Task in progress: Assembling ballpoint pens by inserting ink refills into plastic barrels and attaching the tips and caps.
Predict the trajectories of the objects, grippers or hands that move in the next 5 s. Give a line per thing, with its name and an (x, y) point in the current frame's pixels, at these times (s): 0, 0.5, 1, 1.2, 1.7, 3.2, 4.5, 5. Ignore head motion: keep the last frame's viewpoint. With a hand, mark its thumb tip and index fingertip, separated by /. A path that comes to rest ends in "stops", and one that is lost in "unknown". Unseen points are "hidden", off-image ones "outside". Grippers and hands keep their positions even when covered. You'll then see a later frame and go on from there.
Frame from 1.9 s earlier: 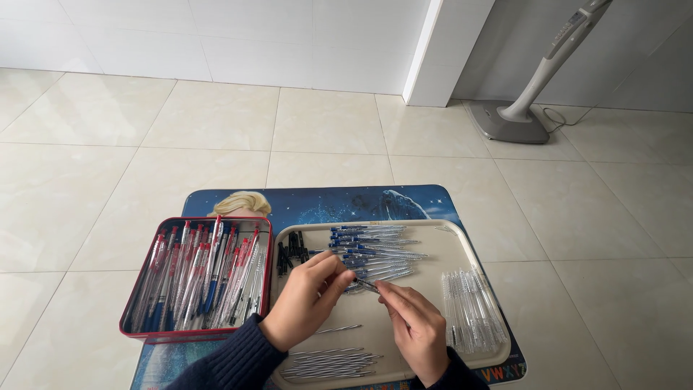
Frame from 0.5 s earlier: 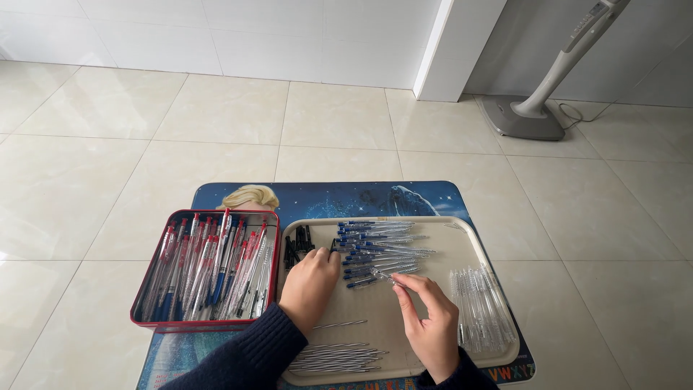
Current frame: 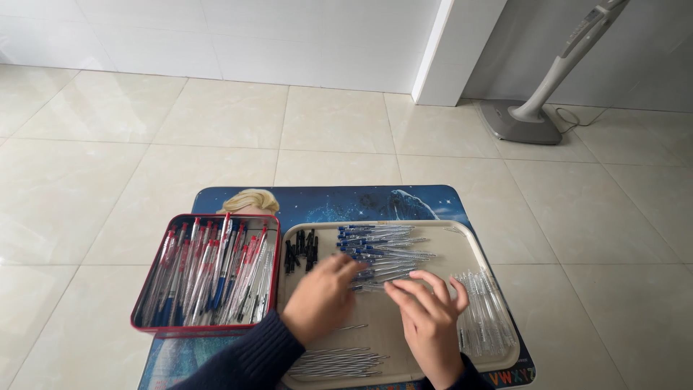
clear pen barrel: (390, 287) (419, 295) (494, 293) (490, 296) (494, 306) hidden hidden hidden
thin ink refill: hidden (373, 299) (351, 329) hidden hidden hidden hidden hidden
black pen cap: hidden hidden hidden hidden hidden hidden (376, 286) (326, 244)
clear pen barrel: hidden hidden hidden hidden hidden (365, 294) (410, 289) (421, 283)
left hand: (343, 290)/(365, 263) (355, 304)/(363, 302) (329, 325)/(333, 333) (338, 342)/(338, 344) (255, 243)/(251, 251) (355, 320)/(351, 307) (358, 293)/(356, 290) (318, 253)/(315, 250)
right hand: (398, 301)/(385, 288) (411, 296)/(397, 300) (500, 313)/(505, 298) (488, 305)/(494, 297) (483, 305)/(492, 299) (359, 327)/(351, 318) (402, 292)/(399, 280) (416, 285)/(413, 271)

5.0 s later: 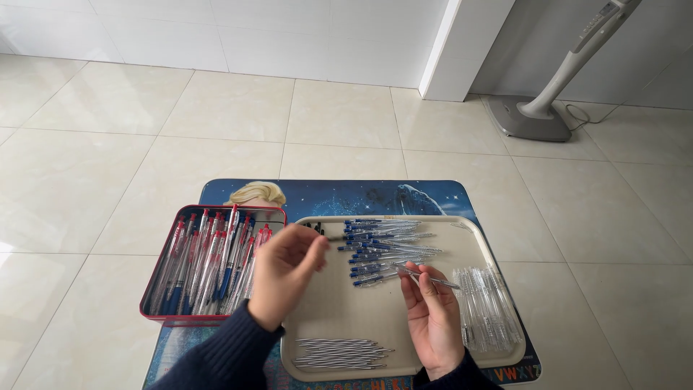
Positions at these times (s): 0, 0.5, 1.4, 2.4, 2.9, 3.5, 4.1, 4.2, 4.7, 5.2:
clear pen barrel: (429, 278) (419, 289) (411, 308) (412, 295) (468, 279) (484, 298) hidden hidden hidden hidden
thin ink refill: hidden hidden hidden hidden (371, 299) (357, 340) hidden hidden hidden hidden
black pen cap: hidden hidden hidden hidden hidden hidden hidden hidden (308, 305) (389, 281)
clear pen barrel: hidden hidden hidden hidden hidden hidden hidden hidden (310, 260) (423, 277)
left hand: (327, 247)/(324, 244) (323, 260)/(325, 250) (369, 317)/(377, 296) (367, 324)/(379, 297) (351, 313)/(354, 307) (345, 347)/(339, 343) (265, 267)/(262, 270) (270, 268)/(262, 267) (322, 258)/(320, 261) (375, 291)/(374, 285)
right hand: (424, 281)/(421, 267) (406, 293)/(403, 282) (395, 309)/(392, 296) (398, 301)/(393, 289) (454, 290)/(460, 263) (486, 313)/(492, 303) (446, 304)/(448, 300) (438, 305)/(439, 300) (385, 313)/(379, 297) (412, 282)/(408, 273)

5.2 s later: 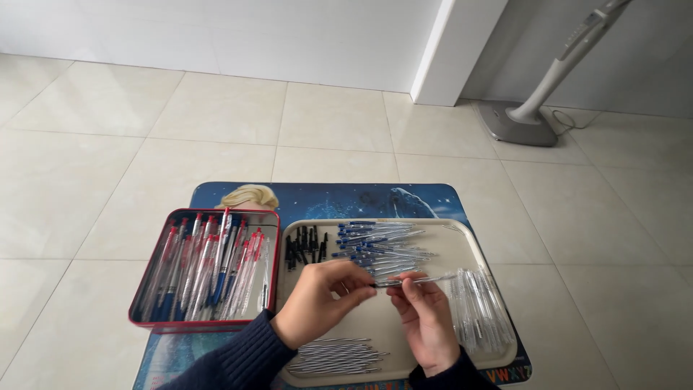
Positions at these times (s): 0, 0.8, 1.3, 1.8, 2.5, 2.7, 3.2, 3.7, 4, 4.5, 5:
black pen cap: (384, 285) (367, 267) (324, 247) hidden hidden hidden hidden hidden hidden hidden hidden
clear pen barrel: (418, 281) (423, 286) (425, 291) (425, 289) (486, 303) (493, 297) hidden hidden hidden hidden hidden
thin ink refill: hidden hidden hidden (374, 294) (355, 336) hidden hidden hidden hidden hidden hidden
black pen cap: hidden hidden hidden hidden hidden hidden hidden hidden (338, 333) (384, 280) (373, 278)
clear pen barrel: hidden hidden hidden hidden hidden hidden hidden (260, 232) (360, 297) (419, 285) (418, 284)
left hand: (371, 295)/(370, 289) (355, 268)/(353, 268) (312, 268)/(318, 261) (357, 304)/(365, 298) (336, 339)/(334, 335) (341, 321)/(339, 316) (260, 263)/(258, 269) (264, 237)/(253, 257) (361, 312)/(357, 311) (368, 289)/(371, 277) (360, 277)/(361, 284)
right hand: (407, 286)/(404, 277) (409, 287)/(408, 275) (400, 292)/(393, 285) (400, 292)/(390, 286) (486, 323)/(489, 312) (483, 328)/(493, 315) (422, 319)/(425, 302) (398, 323)/(398, 306) (364, 322)/(356, 308) (409, 289)/(407, 277) (406, 292)/(407, 278)

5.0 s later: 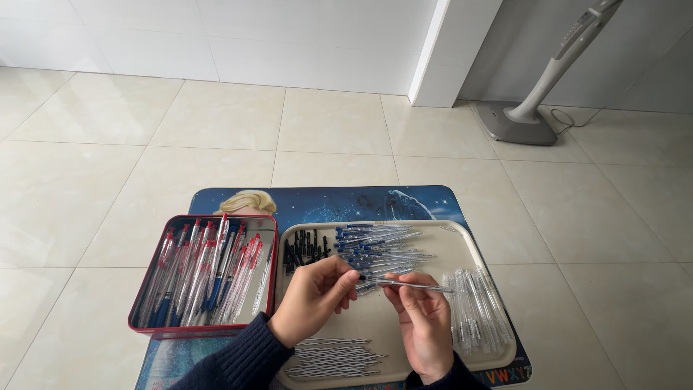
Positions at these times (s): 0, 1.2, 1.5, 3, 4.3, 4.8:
clear pen barrel: (414, 285) (382, 360) (388, 362) (502, 296) hidden hidden
left hand: (356, 279)/(357, 286) (380, 332)/(384, 316) (360, 318)/(373, 316) (320, 337)/(318, 340) (270, 254)/(266, 255) (238, 261)/(242, 259)
right hand: (403, 293)/(403, 279) (391, 291)/(378, 274) (404, 332)/(384, 320) (504, 330)/(510, 313) (394, 313)/(390, 305) (375, 313)/(373, 312)

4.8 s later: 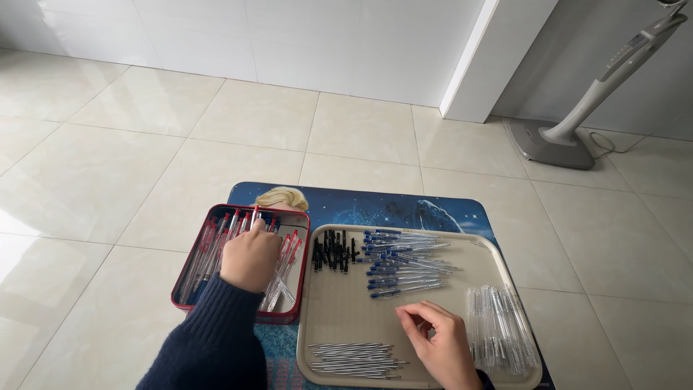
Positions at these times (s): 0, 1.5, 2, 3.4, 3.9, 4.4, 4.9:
black pen cap: hidden (393, 296) (346, 251) hidden hidden hidden hidden
clear pen barrel: hidden (405, 306) (408, 293) (455, 303) (454, 306) (529, 316) (501, 312)
thin ink refill: hidden hidden hidden hidden (402, 320) (372, 323) (375, 324)
left hand: (266, 253)/(270, 252) (381, 299)/(385, 293) (344, 251)/(344, 253) (391, 320)/(394, 303) (388, 338)/(394, 321) (353, 320)/(352, 329) (353, 324)/(354, 328)
right hand: (398, 319)/(396, 318) (403, 311)/(403, 291) (414, 302)/(414, 283) (453, 308)/(447, 290) (447, 308)/(439, 299) (514, 326)/(533, 301) (489, 316)/(497, 300)

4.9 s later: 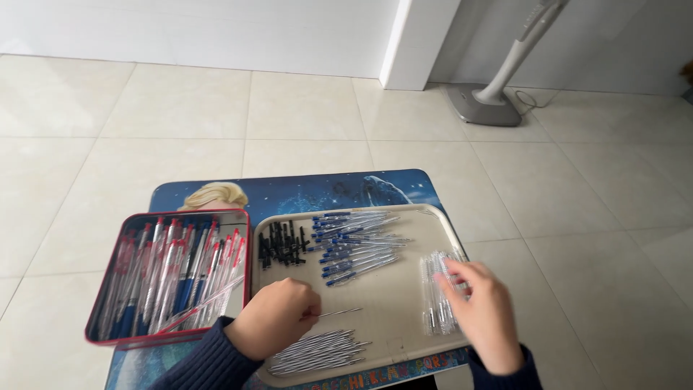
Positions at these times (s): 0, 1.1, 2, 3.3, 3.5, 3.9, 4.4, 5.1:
thin ink refill: (331, 313) (310, 325) (310, 325) (310, 325) (310, 325) (310, 325) (310, 325) hidden
clear pen with black cap: hidden hidden hidden hidden hidden (211, 234) (325, 308) (337, 317)
clear pen with red cap: (201, 303) (218, 293) hidden hidden hidden hidden hidden hidden
left hand: (308, 318)/(309, 322) (217, 306)/(218, 298) (205, 258)/(208, 260) (215, 258)/(211, 245) (220, 262)/(211, 253) (208, 242)/(203, 241) (317, 326)/(302, 324) (322, 320)/(313, 325)
right hand: (439, 281)/(445, 264) (433, 222)/(436, 218) (371, 312)/(367, 303) (360, 321)/(355, 314) (359, 322)/(354, 315) (358, 324)/(352, 315) (357, 326)/(347, 306) (359, 329)/(350, 314)

